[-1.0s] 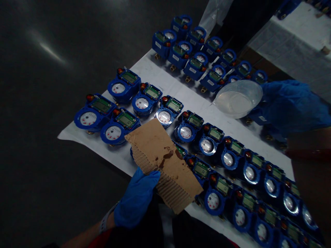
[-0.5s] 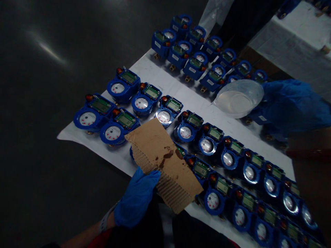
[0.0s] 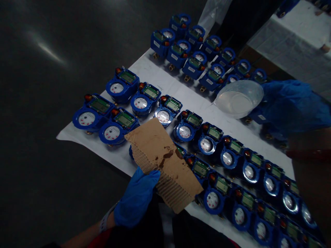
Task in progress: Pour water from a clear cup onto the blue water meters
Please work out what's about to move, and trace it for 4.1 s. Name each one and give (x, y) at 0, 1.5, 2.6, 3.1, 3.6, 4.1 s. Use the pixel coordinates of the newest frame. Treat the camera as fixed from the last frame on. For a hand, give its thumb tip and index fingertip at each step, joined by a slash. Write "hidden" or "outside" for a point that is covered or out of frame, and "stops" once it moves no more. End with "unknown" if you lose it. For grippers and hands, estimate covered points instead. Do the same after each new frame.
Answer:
clear plastic cup: (239, 99) (243, 101) (245, 102) stops
left hand: (160, 168)/(158, 163) (167, 170)/(162, 160) stops
right hand: (253, 99)/(251, 100) (259, 110)/(253, 101) (258, 108)/(254, 100) (261, 110)/(255, 100) stops

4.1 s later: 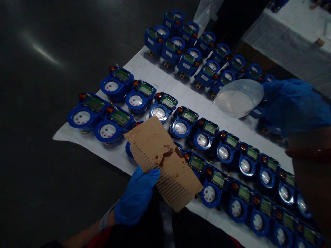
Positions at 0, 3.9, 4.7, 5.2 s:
clear plastic cup: (239, 98) (239, 107) (237, 107) (234, 105)
stained brown cardboard piece: (163, 161) (163, 166) (161, 166) (158, 166)
left hand: (161, 166)/(157, 158) (161, 174)/(159, 160) (160, 173)/(155, 156) (155, 172)/(154, 158)
right hand: (257, 104)/(250, 98) (263, 112)/(253, 109) (262, 111)/(252, 109) (255, 109)/(245, 107)

